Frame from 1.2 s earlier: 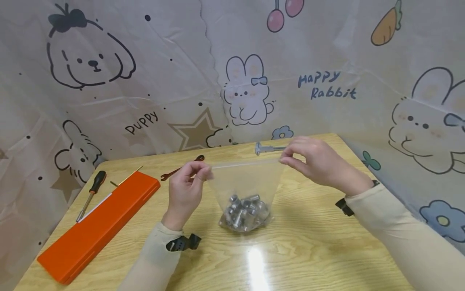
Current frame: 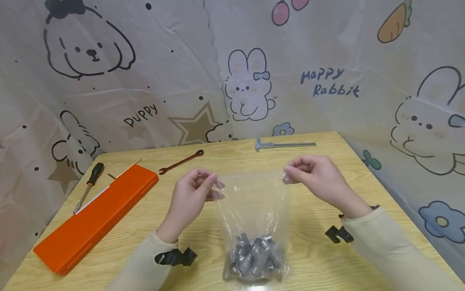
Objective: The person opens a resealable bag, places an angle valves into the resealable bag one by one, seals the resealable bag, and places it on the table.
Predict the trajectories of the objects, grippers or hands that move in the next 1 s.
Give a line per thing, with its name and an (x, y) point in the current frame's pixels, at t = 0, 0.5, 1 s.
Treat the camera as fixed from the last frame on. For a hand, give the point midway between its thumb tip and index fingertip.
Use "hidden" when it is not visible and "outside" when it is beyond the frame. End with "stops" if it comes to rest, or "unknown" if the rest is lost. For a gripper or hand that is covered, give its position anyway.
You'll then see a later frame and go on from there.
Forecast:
clear resealable bag of metal angle valves: (254, 230) (251, 212) (249, 210)
left hand: (218, 177) (220, 165) (226, 181)
right hand: (282, 170) (268, 162) (268, 177)

